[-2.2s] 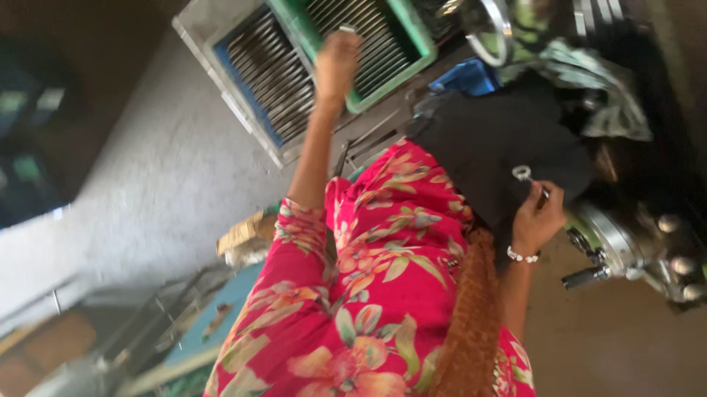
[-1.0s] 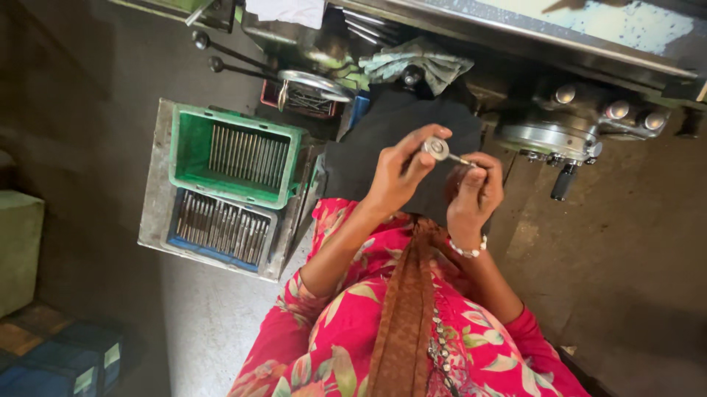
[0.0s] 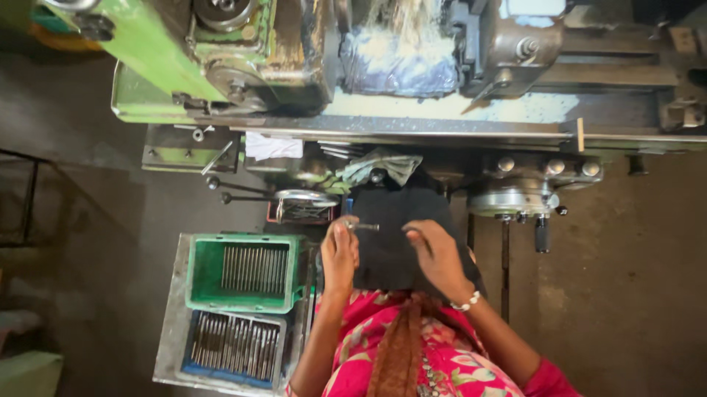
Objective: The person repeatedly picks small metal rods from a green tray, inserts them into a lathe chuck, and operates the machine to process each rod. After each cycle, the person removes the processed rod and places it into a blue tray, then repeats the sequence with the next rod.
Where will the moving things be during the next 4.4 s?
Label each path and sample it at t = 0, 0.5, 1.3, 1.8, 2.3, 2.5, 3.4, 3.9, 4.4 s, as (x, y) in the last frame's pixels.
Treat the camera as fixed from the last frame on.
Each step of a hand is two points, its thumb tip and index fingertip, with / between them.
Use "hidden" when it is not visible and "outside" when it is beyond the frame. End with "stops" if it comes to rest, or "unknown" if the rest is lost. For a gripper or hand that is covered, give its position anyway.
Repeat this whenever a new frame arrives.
steel rod: (348, 245) (359, 264) (365, 260) (367, 271) (383, 263) (384, 252) (411, 121) (417, 55) (414, 61)
ring-shaped metal drive dog with screw: (358, 226) (363, 232) (375, 228) (374, 233) (372, 226) (370, 217) (415, 81) (384, 58) (381, 60)
ring-shaped metal drive dog with screw: hidden (375, 2) (375, 2) (375, 2) (375, 2) (375, 2) (375, 2) (375, 2) (393, 4)
small metal wrench key: (408, 228) (384, 234) (420, 223) (393, 235) (407, 224) (407, 219) (533, 88) hidden hidden
tailstock lever with black knob: hidden outside hidden hidden hidden hidden hidden (571, 35) (577, 26)
left hand: (342, 223)/(357, 221) (341, 229)/(364, 229) (362, 224)/(375, 226) (355, 224)/(368, 251) (382, 225)/(383, 238) (385, 219)/(383, 231) (426, 85)/(421, 100) (408, 30)/(407, 33) (395, 43)/(396, 41)
right hand: (410, 234)/(409, 231) (391, 241)/(383, 228) (420, 224)/(418, 227) (397, 241)/(395, 233) (396, 233)/(415, 217) (404, 215)/(425, 205) (535, 94)/(529, 113) (607, 64)/(623, 61) (623, 56)/(637, 52)

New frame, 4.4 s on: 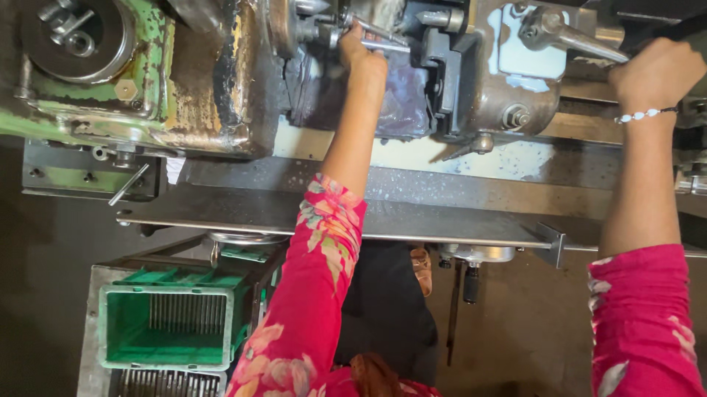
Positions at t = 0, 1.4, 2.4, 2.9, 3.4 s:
steel rod: (378, 45) (375, 13) (360, 34) stops
steel rod: (378, 31) (369, 38) outside outside outside
ring-shaped metal drive dog with screw: (334, 36) (330, 13) (309, 25) (309, 25) hidden
ring-shaped metal drive dog with screw: (347, 20) (323, 43) (345, 357) outside outside
tailstock lever with black knob: (590, 46) (596, 43) (632, 116) stops
left hand: (352, 14)/(353, 10) (336, 10)/(341, 10) (333, 226)/(308, 208) (346, 338)/(336, 346) (351, 389)/outside
right hand: (628, 71)/(646, 70) (625, 72)/(654, 59) (441, 206)/(451, 189) (370, 332)/(362, 343) (356, 355)/(359, 370)

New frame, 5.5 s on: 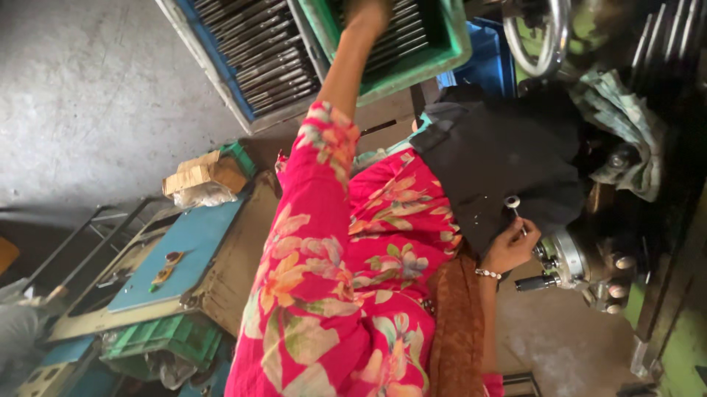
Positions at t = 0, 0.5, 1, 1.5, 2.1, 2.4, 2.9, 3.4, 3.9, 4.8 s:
steel rod: hidden hidden (270, 58) (440, 64) (526, 209) (596, 230) (550, 235) (496, 215) (496, 206) (643, 264)
ring-shaped metal drive dog with screw: (514, 205) (513, 203) (515, 198) (538, 204) (581, 231) (600, 232) (519, 260) (557, 216) (560, 207) outside
right hand: (518, 217)/(521, 220) (520, 217)/(523, 220) (523, 212)/(525, 215) (551, 218)/(551, 220) (568, 251)/(585, 252) (593, 277)/(595, 262) (502, 246)/(485, 251) (559, 239)/(570, 244) (554, 241)/(569, 250) outside/(688, 327)

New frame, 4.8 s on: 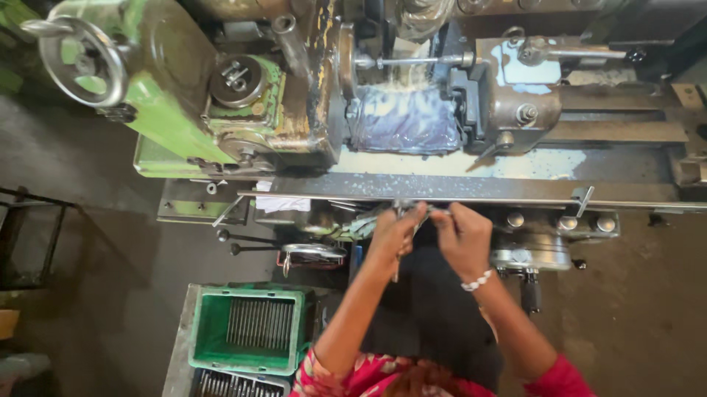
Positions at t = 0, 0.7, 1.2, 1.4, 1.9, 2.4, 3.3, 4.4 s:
steel rod: (411, 61) (411, 61) (405, 59) (418, 74) (414, 79) (406, 72) (403, 60) (412, 67)
steel rod: (397, 245) (410, 103) (410, 103) (413, 101) (415, 94) (409, 88) (409, 76) (402, 80)
ring-shaped metal drive dog with screw: (380, 63) (380, 63) (376, 67) (389, 79) (384, 90) (374, 85) (374, 79) hidden
ring-shaped metal drive dog with screw: (402, 206) (382, 90) (391, 92) (395, 92) (391, 90) (383, 86) (380, 76) hidden
tailstock lever with black knob: (589, 53) (567, 59) (556, 71) (568, 68) (570, 69) (573, 68) (562, 66) hidden
left hand: (417, 206)/(410, 218) (399, 79)/(399, 80) (393, 74)/(394, 78) (401, 87)/(400, 85) (399, 93)/(395, 93) (388, 85)/(388, 86) (384, 75)/(384, 77) (398, 74)/(401, 77)
right hand: (437, 207)/(453, 222) (586, 77)/(618, 63) (594, 98)/(618, 97) (599, 84)/(624, 77) (598, 85)/(622, 75) (592, 81)/(632, 67) (602, 99)/(623, 100) (469, 169)/(466, 166)

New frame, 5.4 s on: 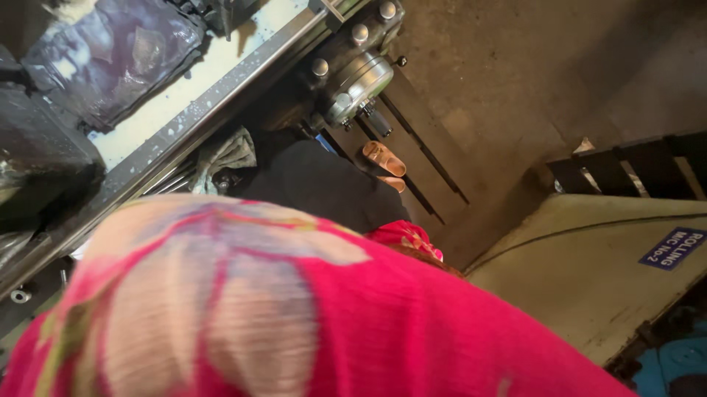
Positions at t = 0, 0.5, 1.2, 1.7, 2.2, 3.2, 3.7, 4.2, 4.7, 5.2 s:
steel rod: (127, 200) (162, 317) (178, 311) (211, 241) (208, 268) (233, 258) hidden hidden hidden hidden
ring-shaped metal drive dog with screw: hidden (123, 337) (176, 313) (213, 239) (244, 233) (265, 182) (296, 151) (293, 152) (296, 149) (285, 159)
left hand: (131, 244)/(134, 242) (125, 328)/(137, 317) (173, 290)/(184, 289) (210, 215)/(220, 237) (229, 230)/(232, 246) (229, 257)/(219, 261) unknown
right hand: (243, 322)/(233, 328) (261, 316)/(257, 324) (281, 41)/(285, 37) (233, 188)/(239, 201) (247, 212)/(270, 211) (266, 176)/(271, 169) (300, 146)/(303, 141) (298, 147)/(299, 143) (298, 144)/(300, 138) (287, 151)/(289, 147)

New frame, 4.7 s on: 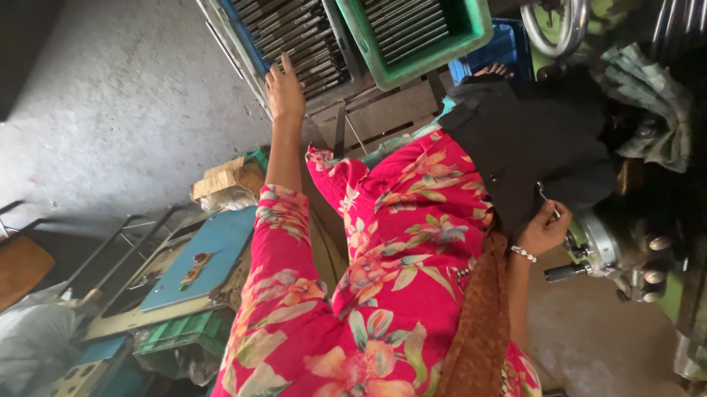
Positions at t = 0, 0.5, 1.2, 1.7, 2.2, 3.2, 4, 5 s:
steel rod: hidden (288, 66) (577, 197) (619, 230) (654, 276) (497, 165) (525, 121) (660, 227)
ring-shaped metal drive dog with screw: (541, 191) (542, 180) (650, 195) (641, 237) (637, 267) (564, 165) (556, 147) outside
small metal wrench key: hidden hidden hidden hidden hidden hidden (588, 205) outside
left hand: (300, 81)/(279, 52) (292, 65)/(282, 65) (626, 189)/(625, 186) (636, 220)/(638, 232) (643, 282)/(675, 264) (554, 136)/(542, 144) (543, 131)/(529, 133) outside
right hand: (550, 201)/(552, 202) (552, 192)/(553, 192) (661, 227)/(658, 225) (628, 262)/(643, 271) (638, 300)/(616, 275) (582, 206)/(580, 204) (578, 203)/(595, 204) outside

